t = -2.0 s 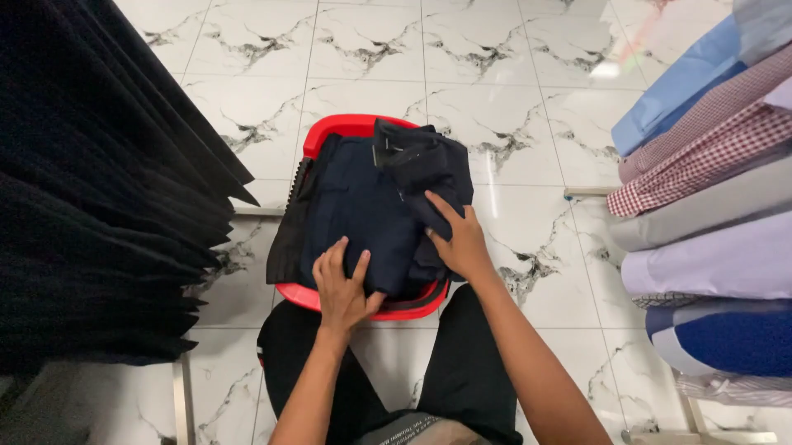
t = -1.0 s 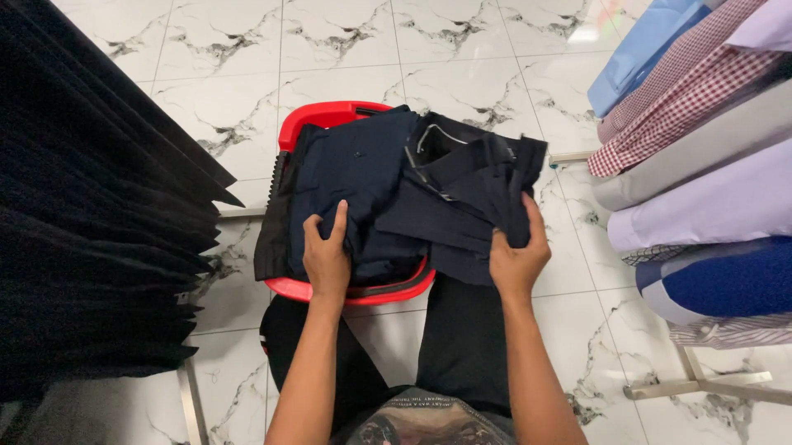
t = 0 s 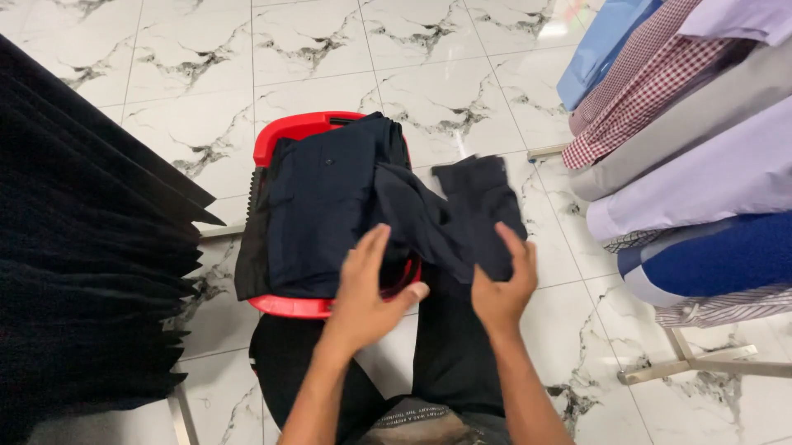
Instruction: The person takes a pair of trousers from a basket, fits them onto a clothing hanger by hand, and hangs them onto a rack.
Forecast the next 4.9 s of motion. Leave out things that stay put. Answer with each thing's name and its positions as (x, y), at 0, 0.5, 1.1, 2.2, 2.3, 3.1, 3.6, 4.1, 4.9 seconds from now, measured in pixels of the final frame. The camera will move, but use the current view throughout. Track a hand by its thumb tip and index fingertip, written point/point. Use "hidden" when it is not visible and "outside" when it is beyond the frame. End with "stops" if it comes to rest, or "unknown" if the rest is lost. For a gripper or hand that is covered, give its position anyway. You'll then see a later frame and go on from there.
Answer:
dark navy trousers with white-piped waistband: (464, 222) (445, 253) (470, 236) outside hidden hidden hidden hidden hidden
left hand: (422, 290)/(389, 227) (417, 271)/(436, 270) (502, 288)/(466, 246) outside unknown
right hand: (481, 257)/(499, 222) (476, 291)/(524, 224) (494, 282)/(480, 262) unknown

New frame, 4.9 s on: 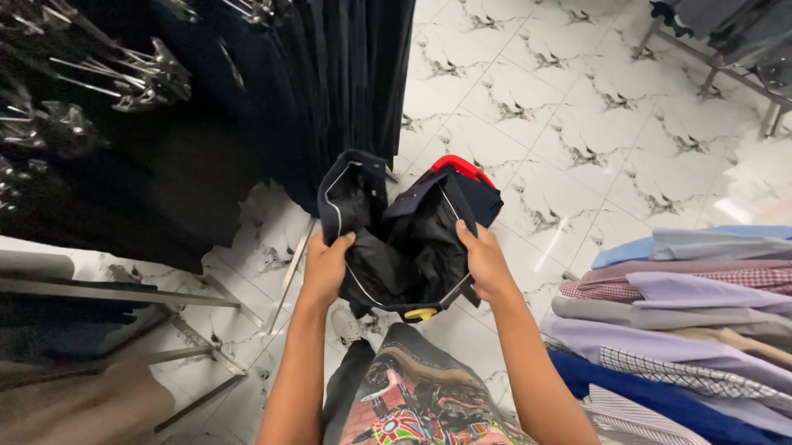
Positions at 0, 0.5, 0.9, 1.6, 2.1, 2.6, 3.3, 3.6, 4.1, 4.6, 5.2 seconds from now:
dark navy trousers with white-piped waistband: (398, 241) (308, 209) (231, 213) (313, 258) (357, 297) (289, 264) (284, 287) (302, 286) (274, 260) (293, 287) (300, 280)
left hand: (348, 235)/(353, 226) (222, 207)/(225, 201) (173, 246)/(164, 234) (237, 316)/(261, 315) (287, 336)/(292, 327) (182, 317)/(219, 324) (166, 333)/(173, 319) (230, 325)/(233, 321) (173, 322)/(190, 303) (189, 304)/(212, 297) (208, 280)/(216, 278)
right hand: (461, 216)/(447, 215) (393, 167)/(388, 161) (281, 126)/(262, 134) (329, 180)/(322, 192) (377, 229)/(369, 231) (318, 149)/(301, 147) (317, 168)/(305, 166) (329, 237)/(332, 234) (334, 152)/(314, 142) (330, 165)/(303, 158) (319, 181)/(301, 174)

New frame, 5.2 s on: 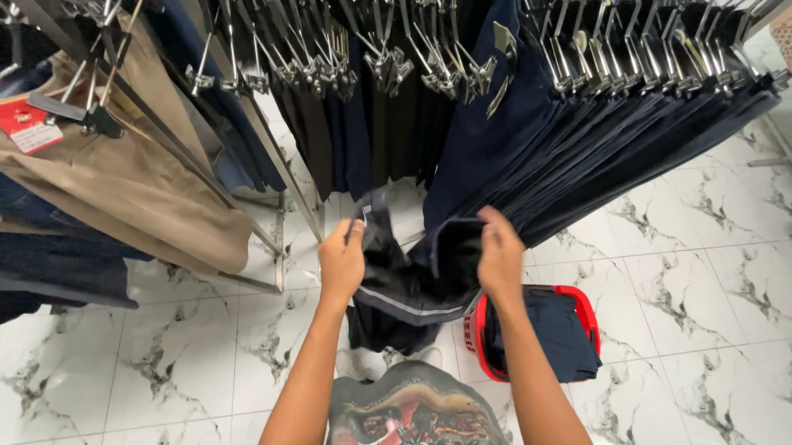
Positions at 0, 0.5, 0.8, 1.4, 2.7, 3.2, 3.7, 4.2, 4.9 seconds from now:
dark navy trousers with white-piped waistband: (408, 282) (404, 307) (433, 247) (417, 283) (409, 278) (406, 302) (428, 301) (435, 288) (394, 330)
left hand: (357, 223)/(359, 225) (357, 266)/(361, 277) (362, 214)/(371, 221) (365, 236)/(370, 234) (363, 219)/(364, 219) (373, 265)/(369, 270) (414, 282)/(403, 252) (413, 248)/(415, 257) (355, 278)/(349, 291)
right hand: (490, 228)/(482, 211) (457, 263)/(455, 266) (533, 237)/(538, 202) (505, 233)/(495, 208) (486, 221)/(481, 198) (450, 250)/(446, 246) (448, 234)/(442, 228) (475, 254)/(476, 234) (428, 306)/(437, 306)

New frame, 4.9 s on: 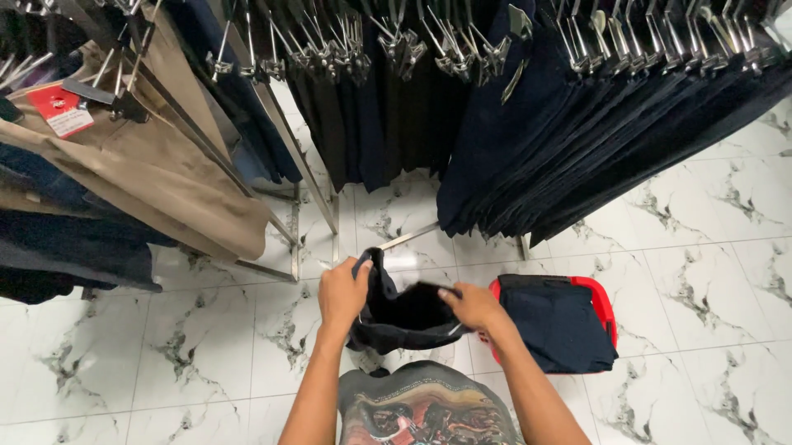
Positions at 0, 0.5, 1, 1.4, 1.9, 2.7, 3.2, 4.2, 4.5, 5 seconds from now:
dark navy trousers with white-piped waistband: (406, 315) (411, 256) (429, 246) (416, 302) (426, 284) (426, 287) (436, 285) (426, 305) (442, 307) (428, 306)
left hand: (368, 264)/(362, 277) (364, 253)/(356, 252) (356, 218)/(362, 219) (383, 263)/(380, 270) (383, 258)/(379, 262) (392, 266)/(392, 272) (396, 261)/(402, 271) (430, 259)/(420, 217) (444, 254)/(436, 254) (416, 239)/(417, 246)
right hand: (441, 292)/(449, 294) (464, 251)/(469, 246) (519, 206)/(536, 170) (463, 277)/(466, 289) (468, 271)/(473, 286) (473, 259)/(475, 272) (481, 270)/(482, 279) (448, 259)/(444, 254) (467, 244)/(461, 233) (451, 323)/(448, 322)

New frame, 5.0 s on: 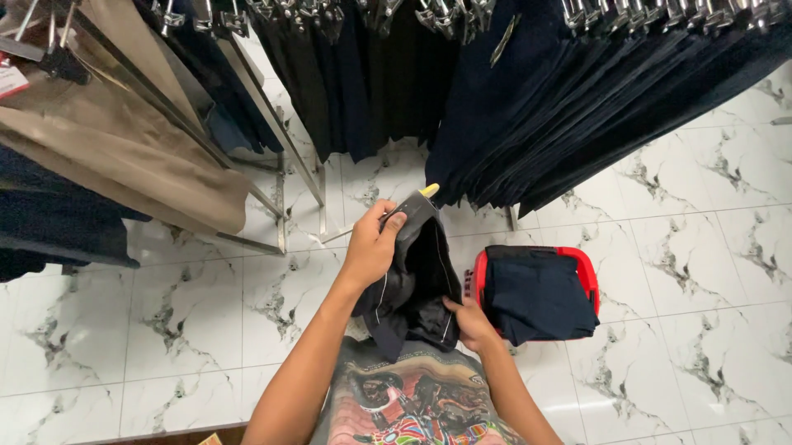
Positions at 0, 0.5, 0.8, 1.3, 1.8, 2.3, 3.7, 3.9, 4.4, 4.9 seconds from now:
dark navy trousers with white-piped waistband: (415, 282) (404, 272) (396, 237) (409, 283) (408, 273) (422, 250) (409, 271) (416, 263) (412, 268) (407, 256)
left hand: (400, 214)/(402, 222) (365, 229)/(363, 221) (326, 189)/(322, 183) (354, 244)/(353, 239) (362, 242)/(360, 240) (343, 224)/(344, 224) (348, 236)/(354, 242) (346, 218)/(357, 223) (367, 228)/(364, 234) (354, 237)/(348, 239)
right hand: (439, 297)/(436, 296) (456, 253)/(445, 259) (479, 204)/(466, 213) (469, 259)/(462, 264) (462, 279)/(455, 279) (499, 235)/(495, 228) (472, 272)/(468, 264) (501, 239)/(499, 218) (477, 255)/(474, 245) (482, 239)/(472, 228)

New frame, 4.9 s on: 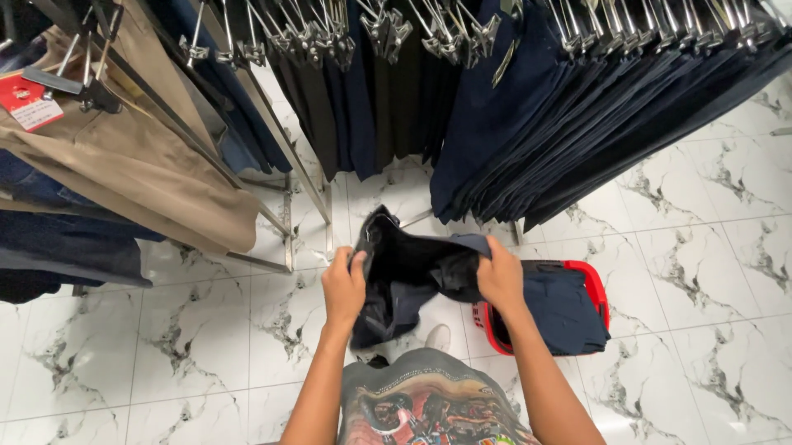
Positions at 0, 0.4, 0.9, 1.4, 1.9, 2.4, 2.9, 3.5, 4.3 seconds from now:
dark navy trousers with white-piped waistband: (415, 272) (420, 272) (451, 255) (415, 266) (407, 259) (420, 253) (410, 270) (415, 286) (418, 281)
left hand: (362, 254)/(356, 256) (392, 265)/(358, 225) (398, 217)/(409, 216) (375, 207)/(388, 198) (345, 215)/(356, 203) (368, 220)/(380, 211) (340, 243)/(351, 243) (347, 268)/(350, 270) (342, 242)/(354, 238)
right hand: (488, 254)/(478, 244) (467, 248)/(444, 242) (529, 213)/(523, 204) (445, 307)/(476, 279) (456, 292)/(470, 281) (471, 267)/(474, 260) (464, 281)/(469, 270) (466, 280)/(464, 273) (496, 244)/(490, 235)

